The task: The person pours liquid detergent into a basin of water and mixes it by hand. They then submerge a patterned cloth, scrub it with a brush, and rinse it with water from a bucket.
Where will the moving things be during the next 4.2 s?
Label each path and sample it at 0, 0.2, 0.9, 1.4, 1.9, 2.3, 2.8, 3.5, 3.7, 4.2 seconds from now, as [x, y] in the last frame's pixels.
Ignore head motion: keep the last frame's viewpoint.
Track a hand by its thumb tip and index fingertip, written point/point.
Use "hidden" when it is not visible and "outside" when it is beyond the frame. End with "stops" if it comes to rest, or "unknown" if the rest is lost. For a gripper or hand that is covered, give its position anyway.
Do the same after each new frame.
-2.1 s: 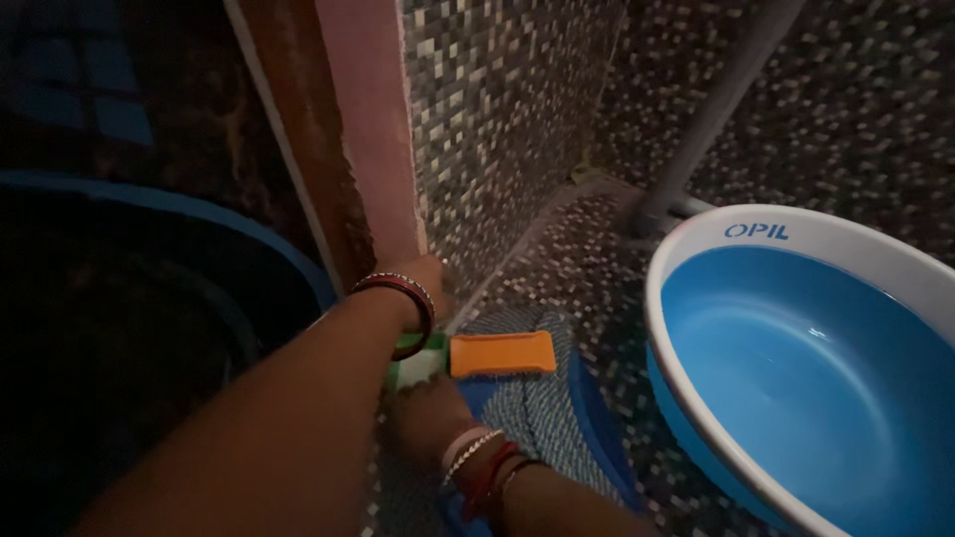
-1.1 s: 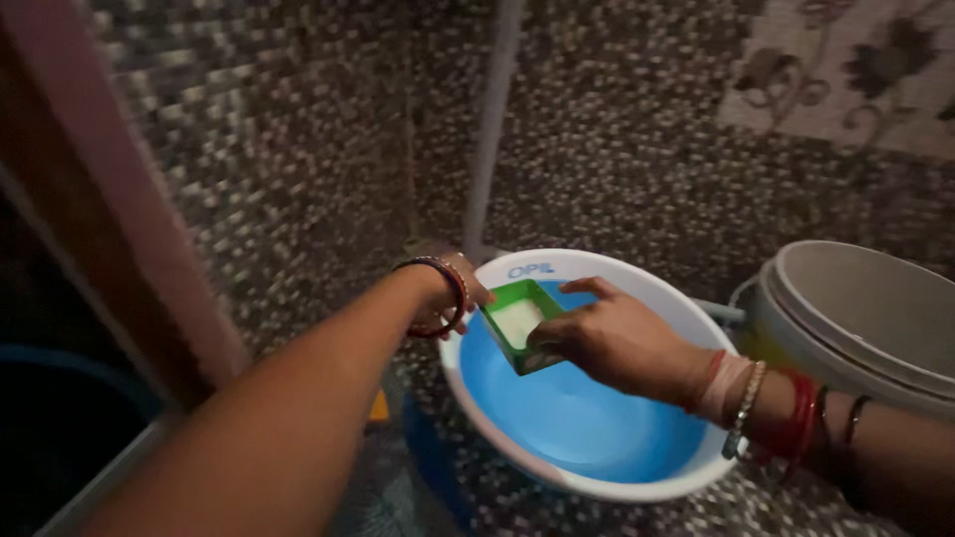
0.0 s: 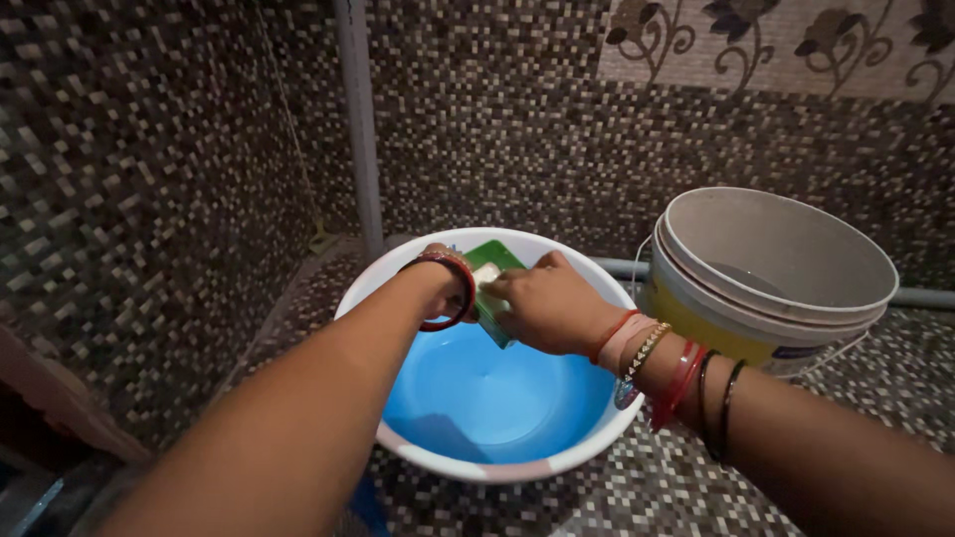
green plastic detergent tub: [495, 286] [505, 286] [503, 305] [495, 303] [499, 305] [499, 306] [481, 278] [481, 264] [489, 242] [482, 229]
left hand: [475, 271]/[478, 276] [486, 270]/[489, 280] [497, 256]/[498, 283] [489, 257]/[486, 283] [496, 261]/[494, 287] [497, 259]/[494, 288] [459, 243]/[455, 266] [444, 243]/[433, 237] [450, 237]/[451, 210] [439, 229]/[439, 196]
right hand: [506, 317]/[486, 296] [514, 330]/[489, 283] [519, 331]/[485, 288] [504, 324]/[510, 320] [511, 342]/[514, 327] [527, 334]/[515, 328] [510, 300]/[527, 278] [512, 297]/[501, 301] [514, 291]/[501, 292] [504, 281]/[497, 279]

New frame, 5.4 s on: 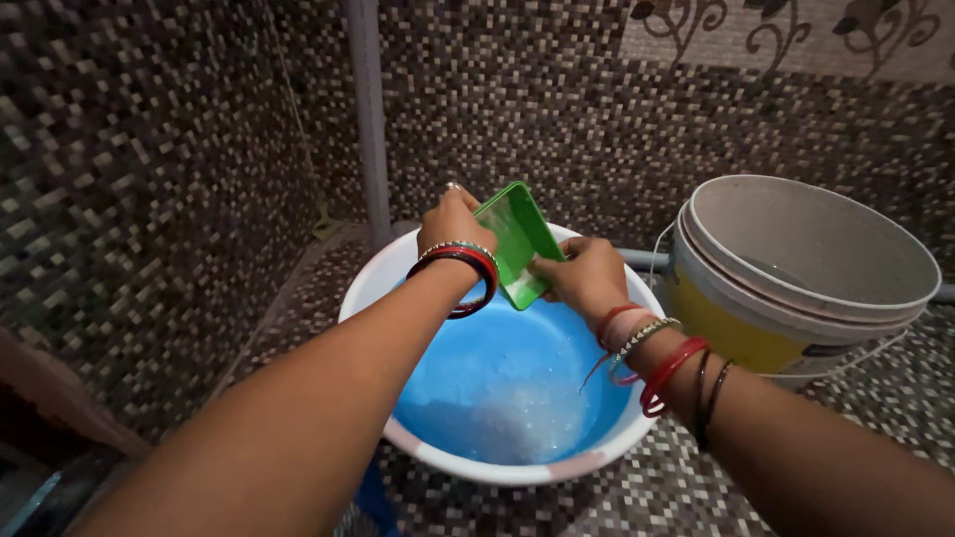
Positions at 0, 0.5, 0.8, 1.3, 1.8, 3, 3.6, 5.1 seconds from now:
green plastic detergent tub: [518, 245] [520, 247] [515, 232] [409, 255] [407, 304] [495, 285] [302, 391] hidden
left hand: [482, 232]/[474, 215] [489, 235]/[479, 217] [479, 217]/[485, 187] [378, 225]/[362, 234] [391, 281]/[394, 274] [489, 233]/[489, 257] [322, 334]/[311, 324] [469, 369]/[472, 327]
right hand: [533, 262]/[543, 267] [536, 264]/[548, 272] [534, 271]/[538, 277] [532, 298]/[524, 286] [524, 298]/[521, 294] [504, 310]/[511, 297] [518, 317]/[507, 294] [525, 496]/[537, 508]

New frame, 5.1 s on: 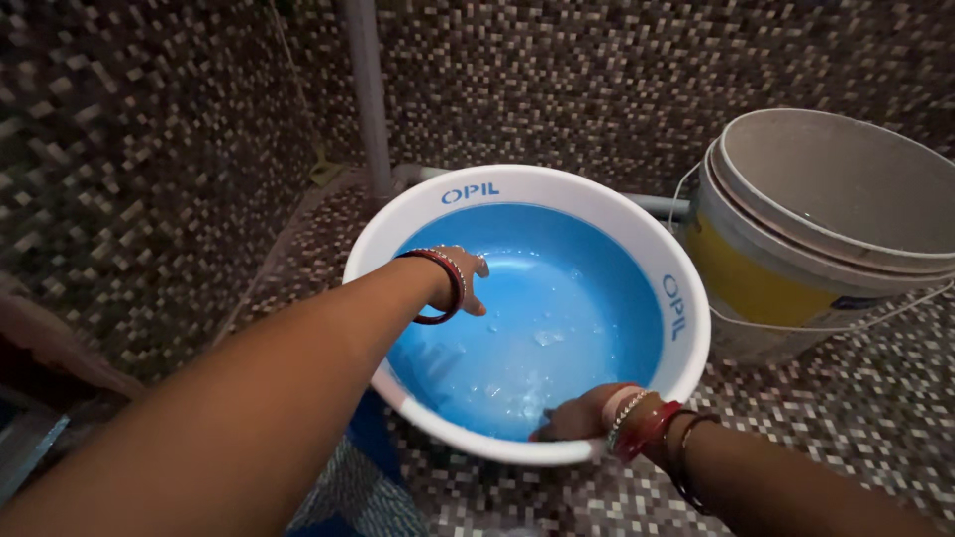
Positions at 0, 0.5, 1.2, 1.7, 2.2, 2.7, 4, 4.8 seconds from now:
left hand: [477, 317]/[480, 274] [503, 332]/[513, 287] [479, 345]/[494, 283] [480, 351]/[494, 287] [477, 345]/[488, 286] [463, 341]/[475, 280] [462, 325]/[475, 264] [461, 333]/[466, 291]
right hand: [536, 442]/[548, 453] [581, 398]/[589, 350] [545, 389]/[552, 345] [535, 389]/[556, 360] [485, 429]/[474, 385] [515, 378]/[505, 354] [539, 383]/[558, 338] [531, 377]/[547, 327]

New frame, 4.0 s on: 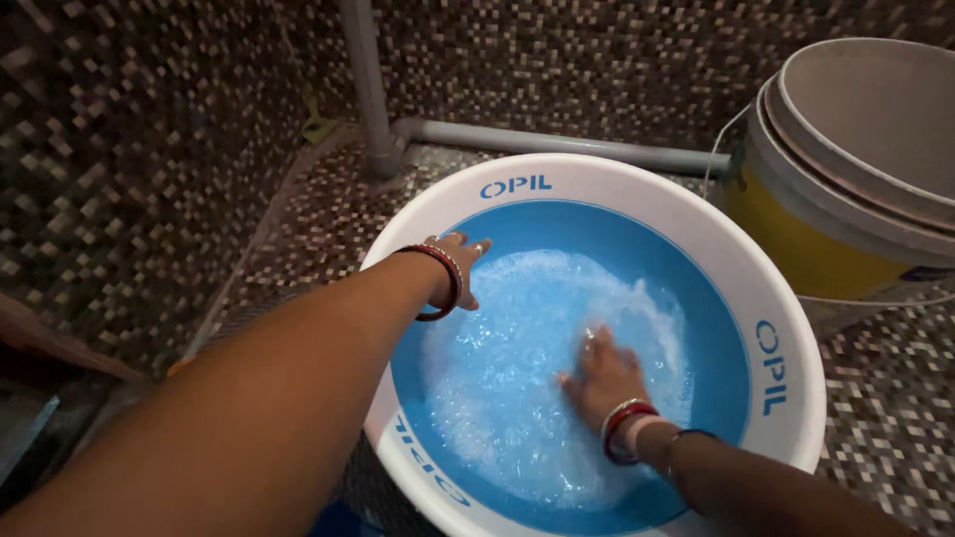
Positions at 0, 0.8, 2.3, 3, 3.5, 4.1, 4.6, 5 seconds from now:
left hand: [472, 310]/[485, 240] [471, 318]/[475, 269] [483, 301]/[486, 254] [508, 278]/[501, 258] [571, 236]/[553, 235] [547, 227]/[527, 234] [501, 253]/[501, 247] [512, 158]/[505, 186]
right hand: [558, 371]/[579, 321] [550, 366]/[567, 310] [540, 331]/[531, 336] [511, 295]/[507, 309] [540, 222]/[546, 215] [644, 396]/[615, 380] [450, 231]/[487, 245] [539, 216]/[552, 217]

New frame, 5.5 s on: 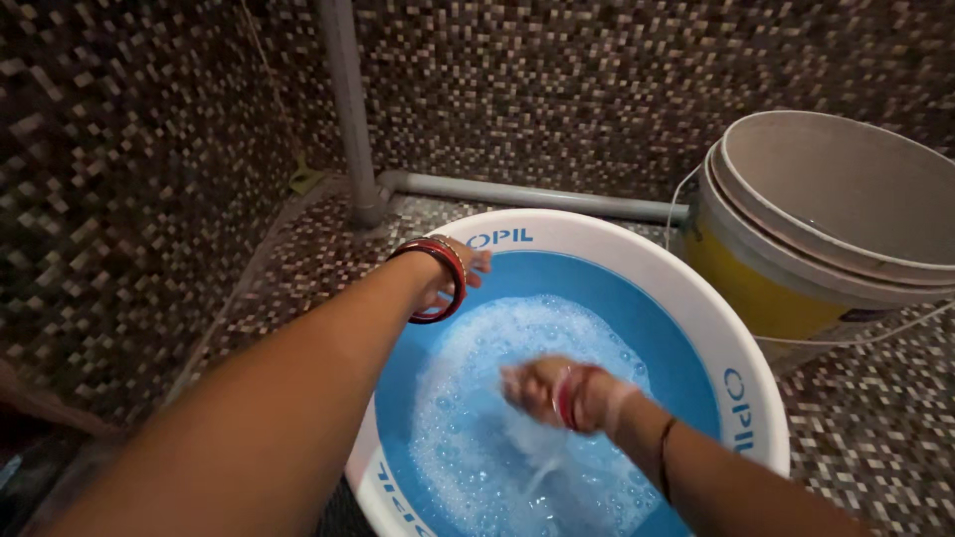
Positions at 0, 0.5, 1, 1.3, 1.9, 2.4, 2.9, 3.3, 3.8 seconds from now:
left hand: [492, 256]/[486, 275] [499, 275]/[495, 275] [471, 270]/[478, 275] [472, 319]/[475, 307] [471, 328]/[470, 309] [471, 327]/[469, 309] [469, 329]/[469, 310] [461, 329]/[462, 310] [460, 324]/[456, 312]
right hand: [503, 415]/[524, 431] [474, 272]/[475, 260] [507, 285]/[535, 322] [482, 410]/[494, 386] [490, 460]/[482, 400] [484, 462]/[480, 400] [489, 452]/[481, 393] [477, 485]/[476, 428] [486, 461]/[449, 446]

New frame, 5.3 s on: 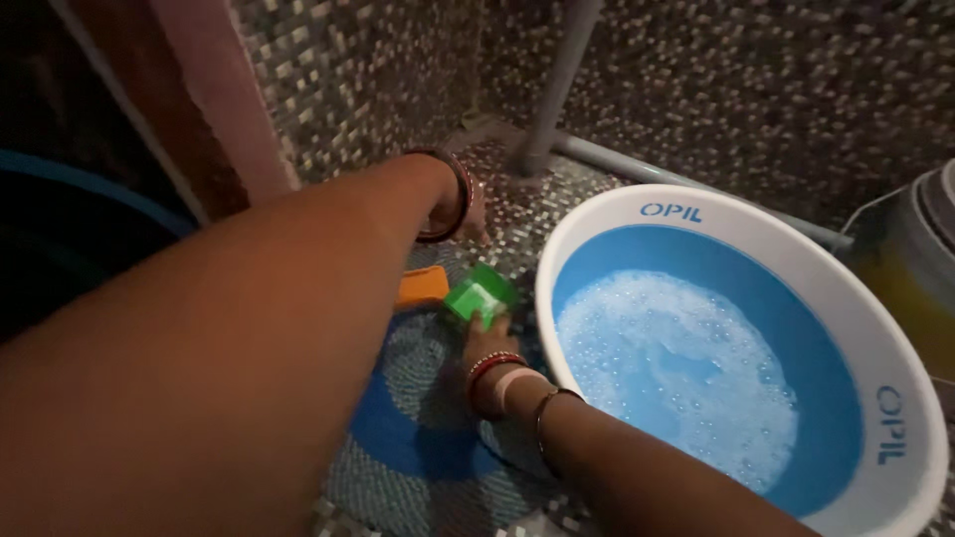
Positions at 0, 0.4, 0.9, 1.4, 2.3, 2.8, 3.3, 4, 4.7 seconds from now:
green plastic detergent tub: [480, 297] [485, 306] [511, 276] stops
blue and grey woven mat: [418, 403] [418, 403] [445, 362] [586, 308] [912, 331] [713, 369] [682, 390] [674, 385] [811, 379]
left hand: [481, 239]/[460, 234] [472, 236]/[452, 232] [508, 207]/[482, 210] [519, 117]/[499, 129] [699, 222]/[719, 93] [668, 366]/[698, 292] [665, 419]/[665, 328] [674, 404]/[645, 335] [726, 264]/[751, 185]
right hand: [477, 325]/[499, 319] [492, 358]/[493, 339] [495, 345]/[492, 329] [543, 106]/[536, 116] [909, 161]/[850, 151] [769, 361]/[762, 317] [698, 429]/[725, 336] [677, 395]/[717, 346] [858, 253]/[840, 250]

